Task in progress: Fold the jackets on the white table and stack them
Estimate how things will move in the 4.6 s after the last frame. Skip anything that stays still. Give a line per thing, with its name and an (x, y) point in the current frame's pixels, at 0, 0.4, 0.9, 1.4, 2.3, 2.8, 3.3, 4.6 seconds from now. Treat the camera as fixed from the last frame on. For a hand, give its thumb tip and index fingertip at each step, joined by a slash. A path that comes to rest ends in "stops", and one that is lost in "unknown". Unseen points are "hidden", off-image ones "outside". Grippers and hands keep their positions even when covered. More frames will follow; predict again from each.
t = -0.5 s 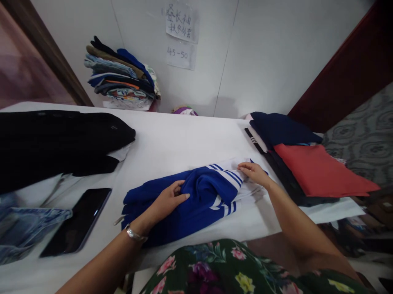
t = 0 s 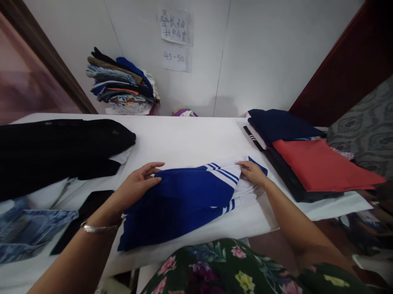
blue and white striped jacket: (193, 201) (192, 202) (191, 203) (191, 202) (194, 199) (193, 198) (193, 198) (202, 197)
left hand: (162, 181)/(165, 169) (156, 187)/(161, 182) (153, 191)/(157, 187) (153, 190)/(156, 186) (174, 197)/(172, 187) (173, 198)/(173, 191) (173, 198)/(174, 191) (138, 199)/(128, 195)
right hand: (242, 170)/(236, 165) (243, 164)/(234, 161) (239, 161)/(235, 156) (204, 188)/(201, 174) (229, 169)/(228, 162) (214, 187)/(213, 174) (238, 185)/(238, 176) (200, 196)/(197, 185)

